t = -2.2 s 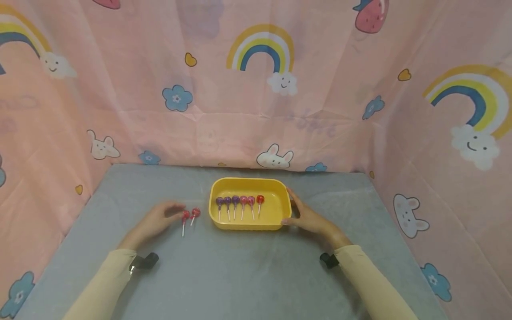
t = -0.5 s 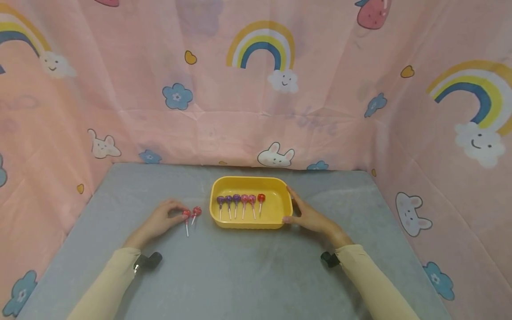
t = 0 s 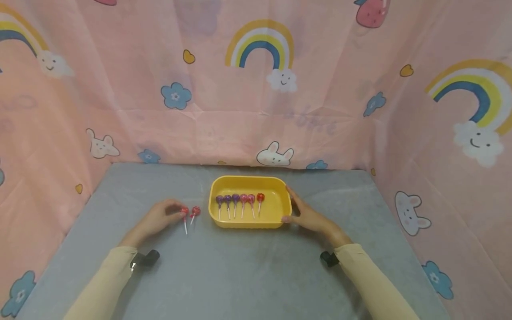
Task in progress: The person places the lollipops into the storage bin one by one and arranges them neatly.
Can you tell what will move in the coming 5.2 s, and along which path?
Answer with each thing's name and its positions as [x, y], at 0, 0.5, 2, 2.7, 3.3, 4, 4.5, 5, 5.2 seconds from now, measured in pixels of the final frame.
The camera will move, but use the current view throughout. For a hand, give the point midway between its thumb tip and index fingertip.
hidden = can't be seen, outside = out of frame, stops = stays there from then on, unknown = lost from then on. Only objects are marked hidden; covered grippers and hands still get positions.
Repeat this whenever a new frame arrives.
red lollipop: [185, 214] [187, 206] [226, 189] [245, 185] [258, 186] [266, 189] [268, 191] [269, 197] [274, 204]
left hand: [195, 211] [198, 203] [235, 187] [253, 183] [267, 184] [275, 187] [277, 188] stops

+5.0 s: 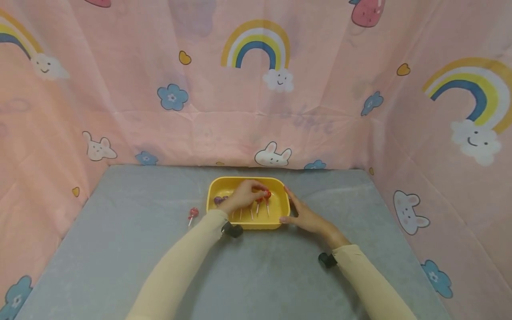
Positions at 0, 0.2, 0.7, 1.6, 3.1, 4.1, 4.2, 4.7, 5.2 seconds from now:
red lollipop: [267, 197] [272, 204] [276, 206] [270, 202] [266, 203] stops
red lollipop: [194, 214] [194, 214] [194, 214] [194, 214] [194, 214] [194, 214] [193, 215] [196, 205] [233, 183]
left hand: [275, 192] [274, 192] [278, 195] [278, 197] [271, 198] [203, 205] [204, 208] [209, 202] [244, 181]

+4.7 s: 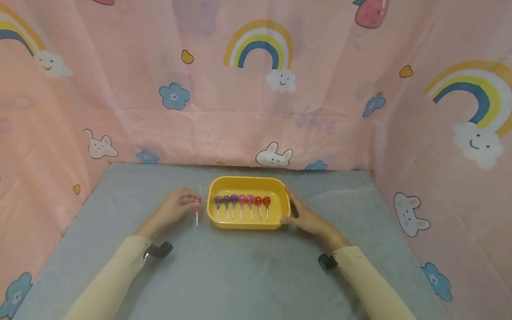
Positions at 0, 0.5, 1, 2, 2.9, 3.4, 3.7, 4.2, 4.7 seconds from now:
red lollipop: [197, 204] [234, 183] [266, 187] [276, 200] stops
left hand: [210, 201] [246, 181] [276, 185] [287, 196] [285, 199] [284, 199] [284, 198] [262, 183] [210, 182]

